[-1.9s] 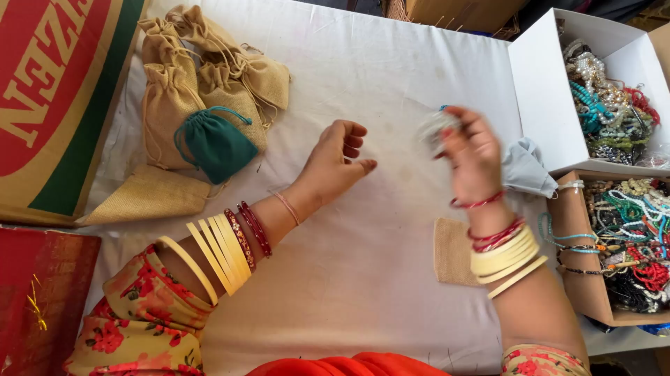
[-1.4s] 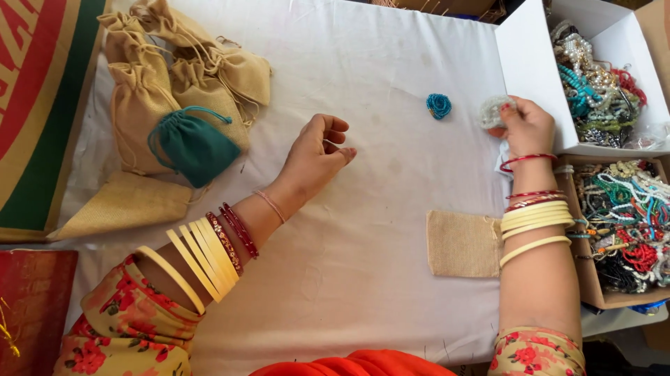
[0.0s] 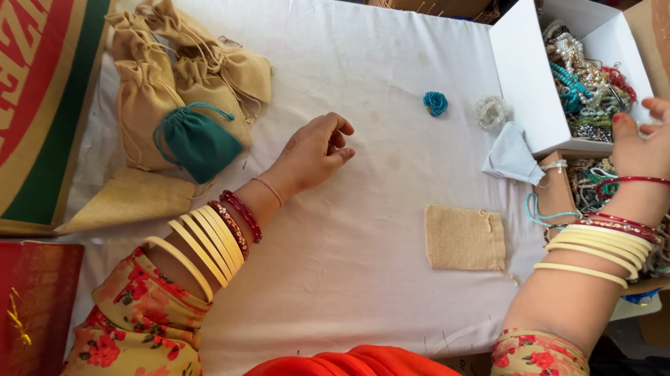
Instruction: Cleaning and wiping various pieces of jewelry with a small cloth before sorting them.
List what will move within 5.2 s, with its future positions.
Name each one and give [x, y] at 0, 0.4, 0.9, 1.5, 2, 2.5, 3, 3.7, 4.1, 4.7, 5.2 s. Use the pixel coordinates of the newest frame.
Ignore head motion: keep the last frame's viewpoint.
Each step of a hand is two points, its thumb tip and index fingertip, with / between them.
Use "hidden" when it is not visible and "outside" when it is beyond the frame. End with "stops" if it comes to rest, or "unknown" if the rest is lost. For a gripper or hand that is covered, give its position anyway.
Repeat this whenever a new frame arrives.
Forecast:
green bead strand: hidden hidden hidden [604, 127] [407, 151] [414, 152] [415, 152] [405, 153] [437, 164] [416, 143] [352, 146]
small pale blue cloth: [512, 157] [512, 157] [512, 157] [512, 157] [512, 157] [493, 161] [471, 132] [456, 141] [367, 128] [470, 142] [381, 131]
left hand: [352, 152]/[346, 135] [352, 155]/[348, 138] [353, 156]/[347, 142] [369, 150]/[363, 136] [372, 170]/[379, 160] [346, 148]/[342, 136] [338, 153]/[333, 151] [311, 127]/[303, 117] [338, 139]/[340, 133] [316, 133]/[318, 124] [326, 143]/[321, 136]
right hand: [620, 115]/[650, 104] [584, 125]/[601, 126] [592, 121]/[593, 119] [647, 133]/[628, 143] [427, 134]/[422, 124] [503, 127]/[500, 119] [472, 145]/[473, 105] [471, 149]/[464, 136] [375, 155]/[357, 136] [478, 156]/[469, 146] [391, 150]/[380, 133]

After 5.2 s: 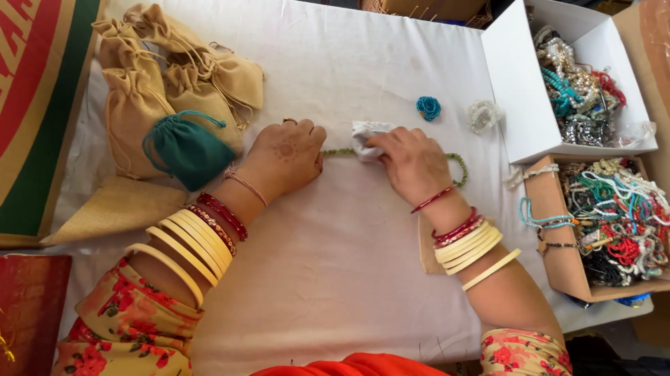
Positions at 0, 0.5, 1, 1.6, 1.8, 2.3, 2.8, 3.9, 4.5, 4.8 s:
green bead strand: [343, 154] [401, 167] [387, 161] [365, 156] [408, 150] [366, 148] [367, 152] [347, 158] [447, 143] [370, 151]
small pale blue cloth: [370, 139] [446, 121] [417, 155] [394, 152] [451, 143] [396, 133] [385, 120] [366, 144] [347, 154] [407, 148]
left hand: [317, 151]/[312, 144] [320, 160]/[311, 142] [326, 152]/[319, 145] [337, 155]/[328, 143] [341, 161]/[330, 144] [331, 149]/[319, 140] [322, 160]/[318, 147] [317, 158]/[314, 152] [314, 156]/[313, 150] [307, 157]/[303, 150]
right hand: [382, 157]/[370, 140] [451, 140]/[449, 126] [436, 163]/[421, 154] [417, 171]/[400, 161] [472, 153]/[459, 145] [416, 156]/[388, 142] [406, 143]/[394, 128] [394, 160]/[380, 159] [373, 174]/[360, 165] [432, 161]/[420, 153]

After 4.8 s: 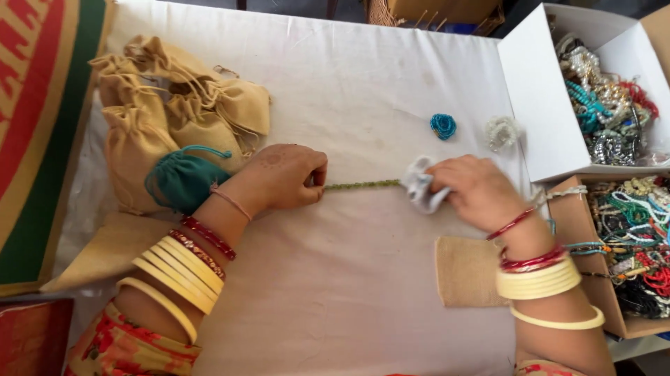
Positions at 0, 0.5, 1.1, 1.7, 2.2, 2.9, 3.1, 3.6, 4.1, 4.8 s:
green bead strand: [382, 184] [403, 184] [383, 163] [474, 172] [382, 157] [388, 148] [377, 151] [394, 151] [368, 204] [293, 179]
small pale blue cloth: [422, 184] [451, 162] [428, 160] [377, 166] [425, 143] [451, 146] [428, 139] [378, 183] [417, 152] [367, 186]
left hand: [317, 190]/[314, 183] [327, 189]/[326, 168] [309, 164]/[299, 162] [327, 170]/[340, 162] [318, 170]/[322, 157] [315, 173]/[308, 163] [356, 186]/[336, 165] [348, 231]/[350, 217] [369, 233]/[337, 217] [361, 233]/[345, 224]
right hand: [447, 191]/[435, 182] [474, 170]/[463, 165] [440, 164]/[440, 168] [392, 188]/[390, 174] [425, 161]/[433, 152] [455, 161]/[460, 155] [425, 158]/[429, 145] [396, 200]/[374, 193] [436, 174]/[414, 151] [387, 206]/[359, 191]

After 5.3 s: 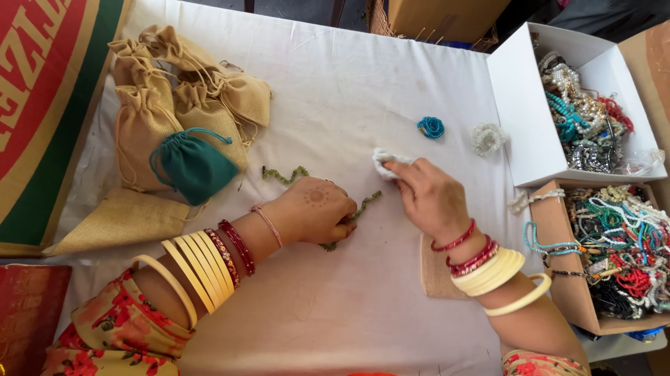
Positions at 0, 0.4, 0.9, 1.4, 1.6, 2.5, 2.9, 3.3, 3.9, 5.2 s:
green bead strand: [356, 213] [358, 207] [287, 176] [311, 229] [311, 226] [432, 174] [399, 172] [449, 164] [397, 179] [397, 186]
small pale blue cloth: [388, 163] [377, 170] [359, 187] [367, 213] [368, 216] [366, 187] [452, 181] [365, 165] [456, 161] [504, 180]
left hand: [351, 228]/[335, 222] [351, 227]/[334, 224] [350, 227]/[336, 221] [345, 195]/[341, 191] [349, 188]/[340, 181] [328, 182]/[320, 175] [328, 187]/[319, 174] [326, 183]/[322, 176] [315, 193]/[308, 187] [323, 187]/[314, 176]
right hand: [400, 177]/[392, 166] [396, 188]/[376, 173] [376, 206]/[360, 192] [371, 225]/[362, 211] [373, 230]/[372, 216] [387, 190]/[371, 186] [465, 180]/[457, 178] [378, 184]/[372, 173] [470, 173]/[461, 165] [442, 171]/[442, 154]

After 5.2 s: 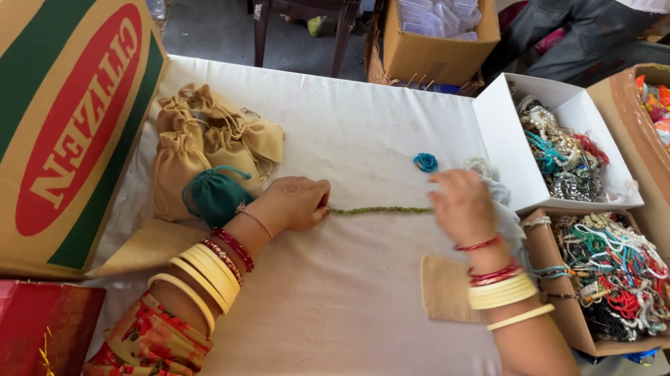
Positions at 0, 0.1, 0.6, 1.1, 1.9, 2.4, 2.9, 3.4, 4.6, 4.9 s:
green bead strand: [393, 209] [381, 210] [385, 221] [399, 215] [371, 216] [380, 216] [377, 226] [381, 212] [374, 208] [357, 190]
left hand: [327, 211]/[319, 202] [330, 212]/[322, 204] [369, 214]/[368, 197] [375, 232]/[382, 239] [360, 212]/[368, 200] [367, 227]/[370, 223] [367, 228]/[366, 228] [371, 237]/[370, 239] [355, 207]/[362, 218] [341, 184]/[357, 178]
right hand: [432, 195]/[431, 180] [400, 204]/[396, 186] [384, 215]/[377, 209] [395, 201]/[389, 201] [363, 227]/[370, 225] [371, 222]/[385, 220] [359, 239]/[379, 224] [378, 216]/[386, 211] [371, 209]/[379, 203] [359, 218]/[366, 210]

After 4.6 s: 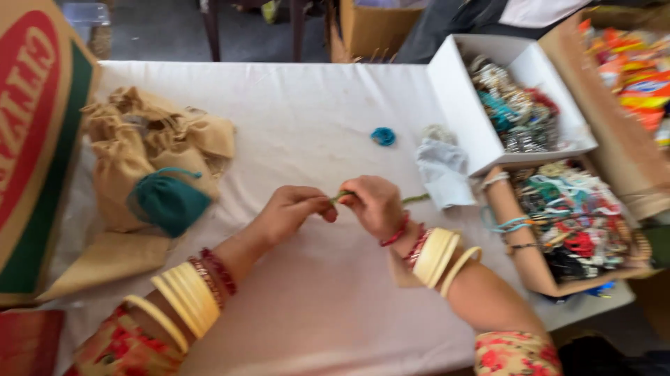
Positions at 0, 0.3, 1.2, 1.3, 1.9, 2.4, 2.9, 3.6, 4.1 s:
green bead strand: [339, 196] [317, 182] [333, 187] [339, 197] [331, 181] [336, 196] [328, 209] [349, 185] hidden
left hand: [321, 199]/[330, 209] [300, 179]/[316, 170] [332, 200]/[329, 198] [335, 200]/[331, 198] [323, 187]/[334, 181] [331, 210]/[343, 200] [331, 212]/[325, 206] [309, 160]/[298, 154] [320, 171]/[313, 172]
right hand: [336, 198]/[343, 191] [325, 210]/[331, 201] [352, 194]/[343, 195] [354, 192]/[351, 204] [341, 195]/[334, 184] [345, 187]/[339, 191] [335, 199]/[318, 189] [358, 181]/[352, 171] [355, 101]/[357, 92]

